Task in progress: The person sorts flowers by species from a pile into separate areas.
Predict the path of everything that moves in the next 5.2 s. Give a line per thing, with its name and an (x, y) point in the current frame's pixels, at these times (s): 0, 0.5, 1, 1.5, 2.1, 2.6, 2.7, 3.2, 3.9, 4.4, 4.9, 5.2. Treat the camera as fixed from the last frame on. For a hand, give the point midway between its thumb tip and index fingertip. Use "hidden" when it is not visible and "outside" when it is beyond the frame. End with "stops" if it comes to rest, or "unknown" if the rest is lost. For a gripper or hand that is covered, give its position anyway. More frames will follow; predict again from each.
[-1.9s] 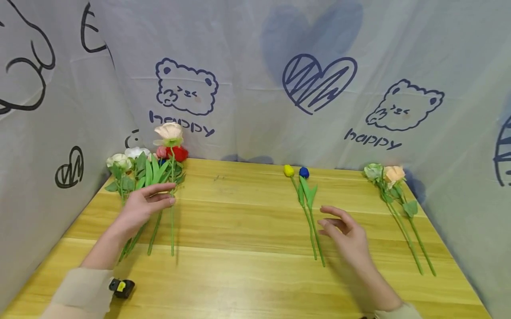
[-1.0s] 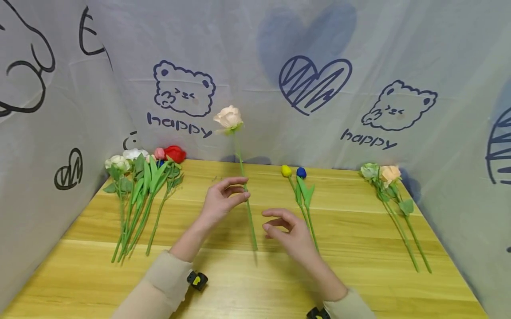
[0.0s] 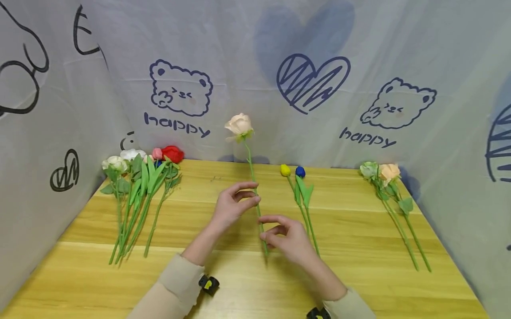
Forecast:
pale peach rose: (253, 173) (270, 165) (312, 168) (354, 175) (402, 184) (398, 201) stops
red rose: (165, 194) (165, 194) (165, 194) (165, 194) (165, 194) (158, 191) (158, 191) (160, 190) (171, 190) (169, 192) (172, 188) (174, 179)
left hand: (256, 190) (248, 185) (216, 182) (183, 195) (168, 207) (167, 209) (168, 209) (169, 209) (167, 211) (163, 210) (168, 201) (177, 192)
right hand: (258, 224) (272, 220) (307, 221) (346, 223) (399, 228) (403, 237) (402, 237) (399, 237) (399, 237) (398, 237) (399, 225) (380, 213)

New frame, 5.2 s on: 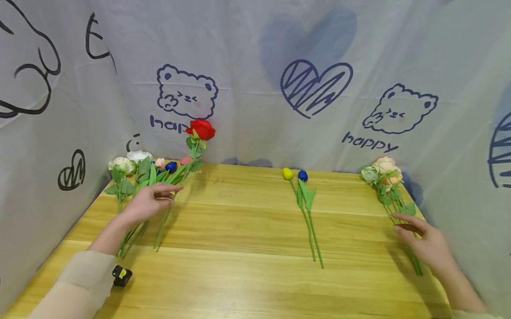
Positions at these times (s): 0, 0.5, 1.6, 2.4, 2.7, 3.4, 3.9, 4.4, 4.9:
red rose: (186, 174) (214, 162) (255, 164) (257, 163) (263, 162) (324, 168) (365, 181) (381, 203) (376, 206)
left hand: (180, 193) (213, 185) (256, 186) (258, 187) (258, 186) (212, 187) (171, 196) (151, 209) (155, 212)
right hand: (383, 217) (338, 199) (256, 216) (258, 216) (265, 216) (319, 219) (358, 228) (386, 244) (385, 246)

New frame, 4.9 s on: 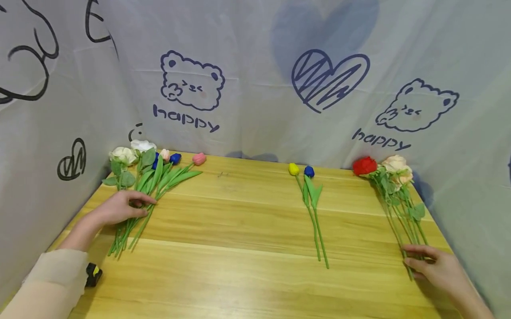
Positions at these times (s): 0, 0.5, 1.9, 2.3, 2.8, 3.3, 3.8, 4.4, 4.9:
pink tulip: (168, 186) (169, 185) (179, 164) (208, 160) (252, 158) (270, 158) (272, 158) (288, 163) (310, 181)
left hand: (158, 206) (158, 204) (176, 183) (205, 181) (247, 182) (266, 186) (267, 188) (254, 186) (213, 189)
right hand: (393, 248) (395, 246) (374, 220) (336, 211) (282, 211) (266, 212) (267, 214) (284, 216) (308, 225)

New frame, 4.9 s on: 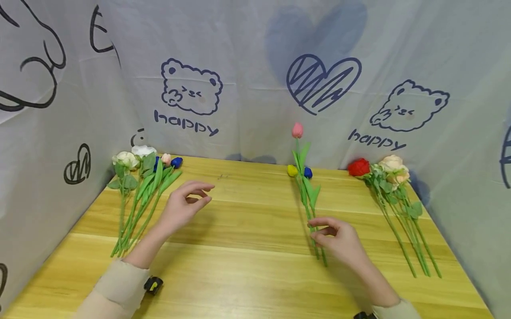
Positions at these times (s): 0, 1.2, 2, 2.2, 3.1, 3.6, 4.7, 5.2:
pink tulip: (303, 179) (308, 203) stops
blue tulip: (159, 193) (160, 189) (165, 194) (165, 194) (184, 174) (225, 162) (259, 159) (271, 160)
left hand: (213, 190) (165, 207) (161, 208) (160, 209) (181, 191) (224, 181) (262, 182) (262, 184)
right hand: (306, 224) (318, 242) (316, 242) (316, 241) (314, 216) (282, 208) (261, 210) (270, 208)

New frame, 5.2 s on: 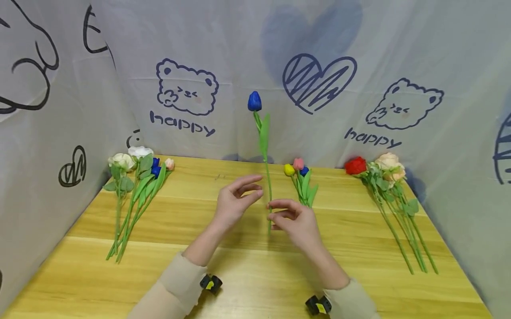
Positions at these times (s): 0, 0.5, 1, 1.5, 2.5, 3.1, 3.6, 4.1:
blue tulip: (267, 159) (291, 171) (317, 186) (326, 207) (319, 204) stops
pale peach tulip: (152, 194) (152, 194) (152, 194) (152, 194) (159, 199) (169, 198) (165, 182) (165, 168)
left hand: (259, 183) (225, 186) (178, 187) (153, 200) (156, 205) (160, 209) (160, 199) (166, 185)
right hand: (268, 207) (293, 212) (317, 220) (325, 232) (318, 235) stops

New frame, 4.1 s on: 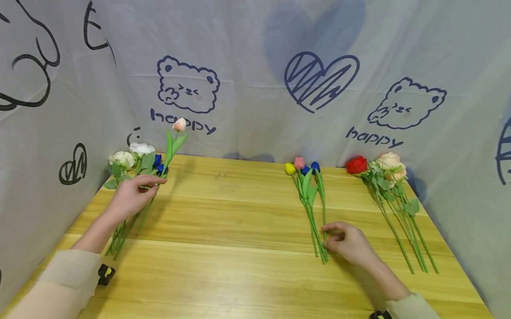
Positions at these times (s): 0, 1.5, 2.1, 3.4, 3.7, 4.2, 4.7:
pale peach tulip: (166, 167) (272, 166) (268, 166) (324, 186) (325, 196) (322, 201) (321, 202)
blue tulip: (157, 173) (157, 173) (157, 173) (157, 173) (157, 173) (157, 173) (138, 205)
left hand: (166, 183) (272, 180) (272, 181) (180, 187) (160, 195) (149, 206) (148, 210)
right hand: (317, 233) (270, 210) (269, 209) (315, 219) (321, 224) (318, 229) (316, 228)

